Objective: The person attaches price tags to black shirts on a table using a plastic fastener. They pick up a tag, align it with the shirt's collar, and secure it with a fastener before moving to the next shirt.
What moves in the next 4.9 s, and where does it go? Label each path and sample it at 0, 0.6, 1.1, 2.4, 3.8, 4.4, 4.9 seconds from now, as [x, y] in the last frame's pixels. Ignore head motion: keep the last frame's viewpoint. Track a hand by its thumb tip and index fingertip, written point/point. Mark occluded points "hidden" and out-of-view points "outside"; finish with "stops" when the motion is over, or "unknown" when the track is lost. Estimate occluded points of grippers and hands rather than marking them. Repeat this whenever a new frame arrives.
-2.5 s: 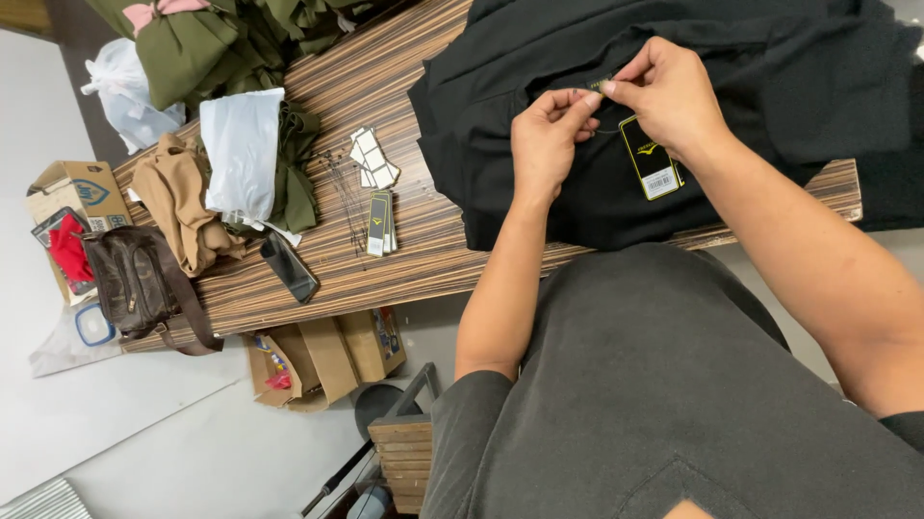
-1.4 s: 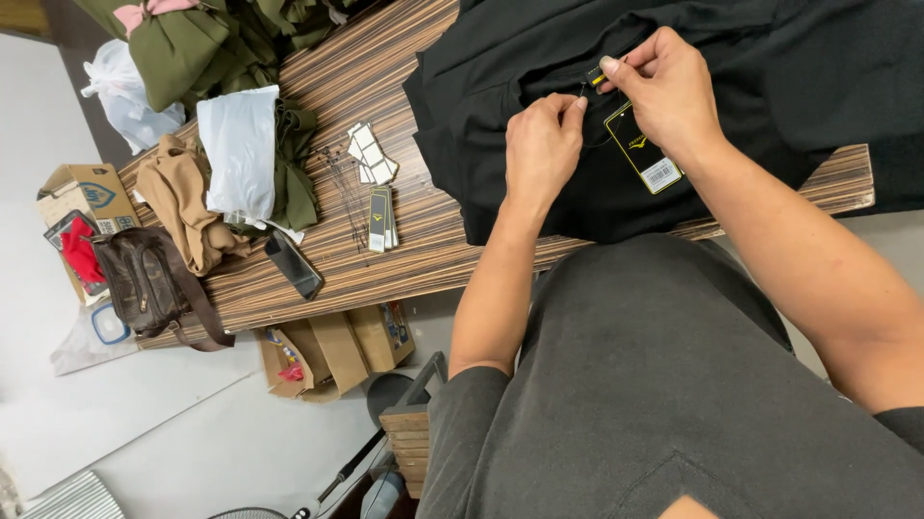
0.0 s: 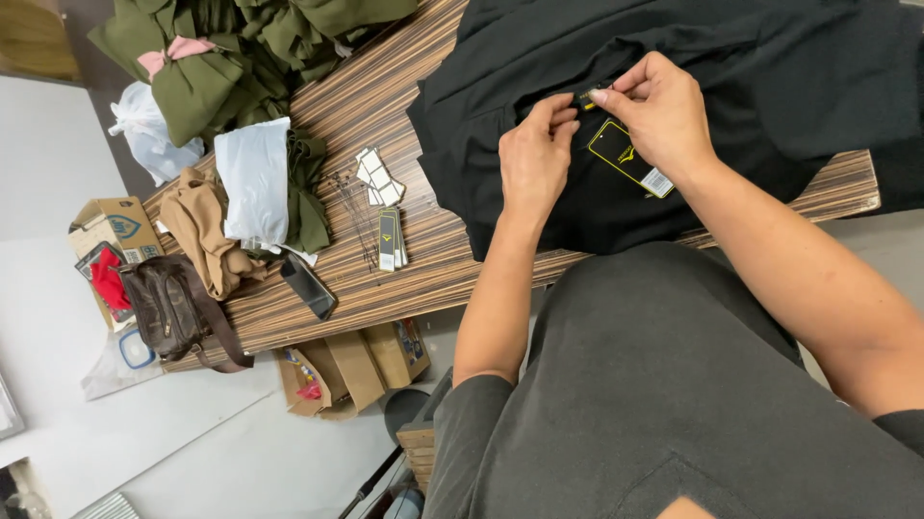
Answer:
left hand: [570, 127]/[571, 96] [586, 84]/[588, 74] [611, 80]/[614, 90] [623, 90]/[615, 93] [617, 92]/[604, 97] [622, 96]/[609, 101] [622, 106]/[612, 108]
right hand: [592, 95]/[620, 99] [593, 97]/[618, 105] [597, 101]/[622, 108] [604, 96]/[613, 98] [609, 100]/[615, 97] [617, 107]/[623, 96] [616, 112]/[636, 93]

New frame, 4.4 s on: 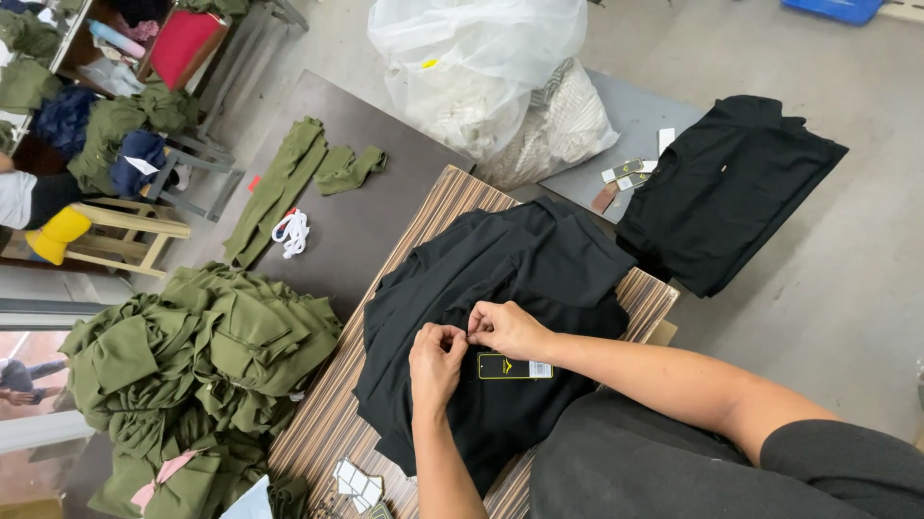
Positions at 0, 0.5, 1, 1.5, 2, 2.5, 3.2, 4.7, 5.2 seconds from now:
black and yellow hang tag with string: [514, 366] [514, 366] [511, 368] [512, 372] [515, 370] [514, 371] [510, 376] [501, 397] [501, 402]
left hand: [463, 335]/[459, 341] [470, 339]/[467, 342] [481, 403]/[486, 406] [519, 388]/[514, 385] [512, 382]/[507, 380] [511, 386]/[512, 386] [509, 386]/[511, 386] [540, 423]/[524, 407] [539, 424]/[525, 408]
right hand: [471, 339]/[471, 330] [474, 341]/[477, 325] [509, 387]/[507, 349] [512, 364]/[508, 366] [536, 371]/[525, 366] [528, 375]/[528, 367] [529, 377]/[528, 371] [547, 405]/[547, 399] [548, 410]/[548, 403]

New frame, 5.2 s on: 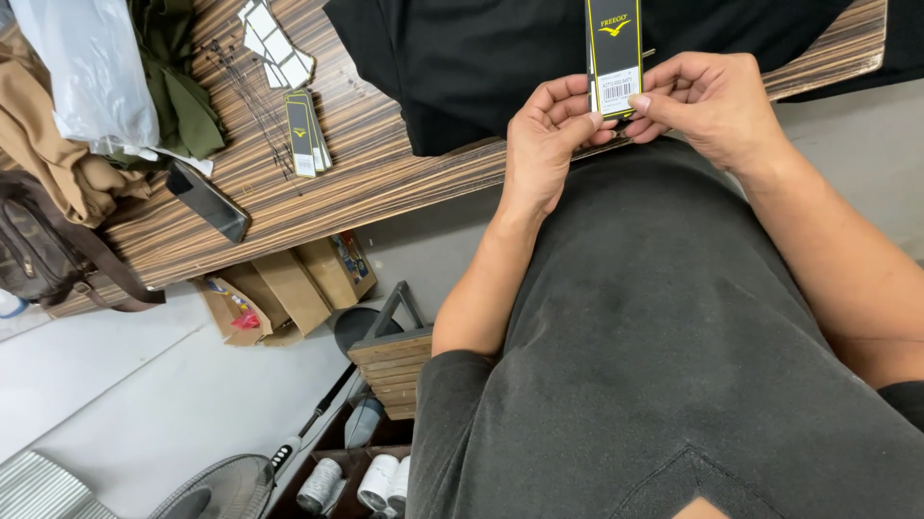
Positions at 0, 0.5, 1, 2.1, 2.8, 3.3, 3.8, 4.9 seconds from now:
black T-shirt: [549, 43] [549, 43] [549, 43] [549, 43] outside outside outside outside
black and yellow hang tag with string: [615, 43] [605, 46] [613, 47] [645, 11] [645, 11] [645, 11] hidden hidden
left hand: [601, 113]/[592, 82] [598, 113]/[590, 85] [603, 114]/[595, 89] [475, 112]/[453, 100] [398, 135]/[376, 123] unknown
right hand: [629, 102]/[632, 94] [624, 102]/[628, 93] [629, 104]/[635, 93] [734, 48]/[783, 28] [740, 32]/[742, 45] outside outside outside

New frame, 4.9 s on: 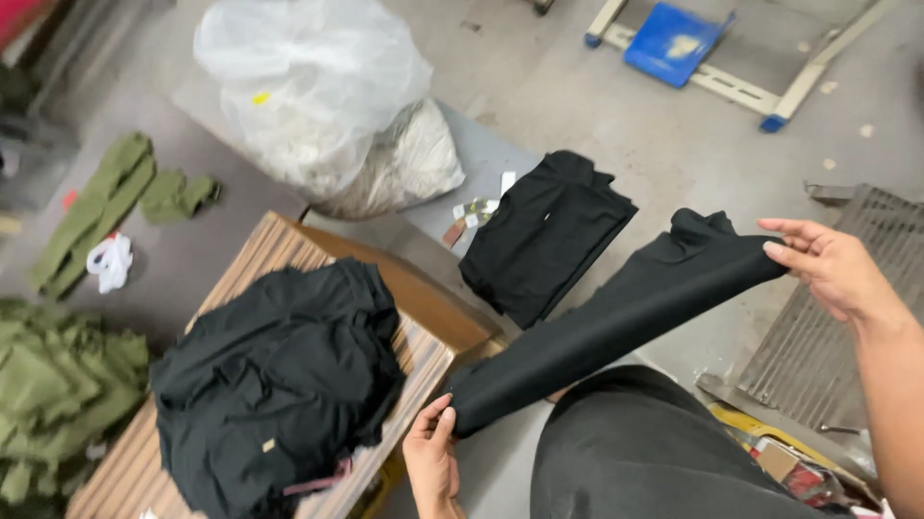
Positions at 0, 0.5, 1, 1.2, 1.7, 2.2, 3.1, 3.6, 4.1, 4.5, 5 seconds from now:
black T-shirt: [614, 324] [589, 250] [522, 224] [549, 240] [549, 240] [549, 240] hidden hidden hidden hidden hidden
left hand: [449, 410]/[447, 397] [441, 323]/[439, 318] [457, 308]/[454, 303] [542, 364]/[525, 361] [556, 435]/[561, 430] [489, 496]/[489, 490] outside outside outside outside outside
right hand: [768, 249]/[760, 224] [665, 130]/[668, 122] [670, 117]/[674, 117] [675, 204]/[677, 169] [629, 283]/[631, 281] [386, 377]/[382, 362] unknown

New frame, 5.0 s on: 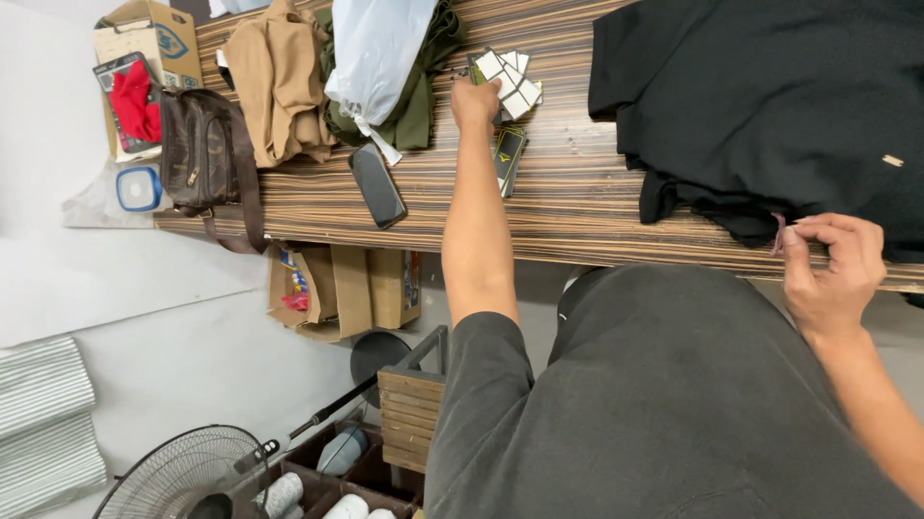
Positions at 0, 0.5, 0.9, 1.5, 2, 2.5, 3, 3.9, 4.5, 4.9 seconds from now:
black and yellow hang tag: [478, 76] [469, 69] [480, 74] [597, 187] [659, 199] [657, 232] [661, 229] [667, 226] [662, 230] [670, 224]
tag with three white squares: [501, 79] [496, 93] [514, 92] [663, 198] [679, 227] hidden hidden hidden hidden hidden
thin black plastic fastener: hidden hidden hidden hidden hidden [468, 138] [458, 137] [450, 128] [426, 116] [553, 133]
left hand: [495, 80]/[480, 82] [489, 85]/[455, 80] [513, 85]/[502, 73] [605, 190]/[595, 173] [594, 176]/[584, 155] [463, 143]/[462, 152] [453, 137]/[447, 157] [447, 135]/[446, 138] [423, 140]/[427, 144] [526, 174]/[530, 177]
right hand: [796, 225]/[802, 234] [791, 232]/[799, 238] [783, 232]/[785, 225] [660, 169]/[659, 177] [672, 173]/[679, 183] [658, 220]/[657, 214] [660, 214]/[657, 209] [664, 208]/[660, 203] [659, 244]/[660, 175] [653, 205]/[669, 186]

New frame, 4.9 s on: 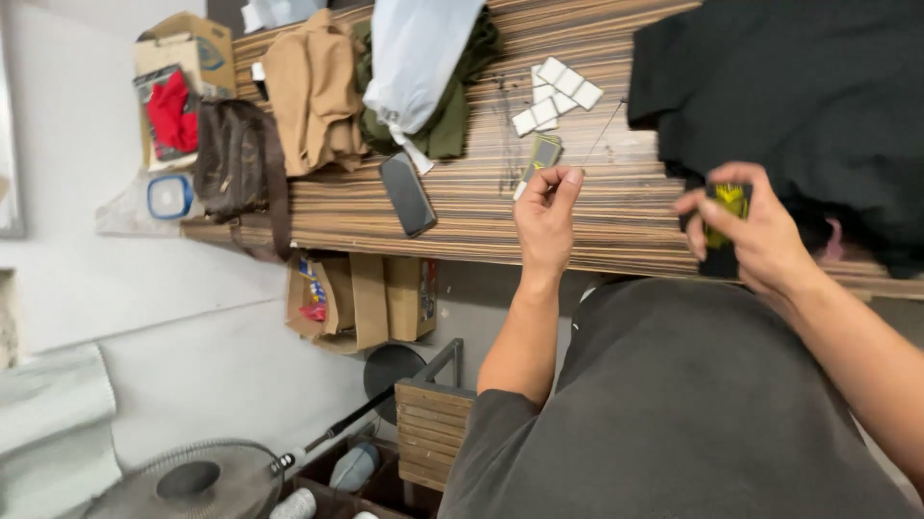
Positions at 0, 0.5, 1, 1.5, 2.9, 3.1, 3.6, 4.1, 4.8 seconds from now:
black and yellow hang tag: [725, 223] [795, 170] [799, 209] [773, 261] [765, 232] [761, 237] [730, 247] [681, 229] [664, 250]
thin black plastic fastener: [602, 134] [686, 216] [679, 254] [725, 207] [766, 189] [764, 194] [734, 202] [657, 191] [653, 205]
left hand: [573, 175]/[576, 178] [668, 219]/[669, 217] [671, 257]/[670, 252] [714, 203]/[713, 194] [763, 198]/[751, 195] [759, 201]/[744, 200] [727, 205]/[718, 202] [645, 195]/[631, 188] [648, 211]/[636, 204]
right hand: [702, 206]/[719, 187] [744, 140]/[772, 131] [803, 164]/[799, 154] [804, 213]/[735, 223] [806, 189]/[726, 220] [808, 191]/[715, 230] [751, 227]/[695, 224] [685, 215]/[675, 212] [685, 227]/[644, 214]

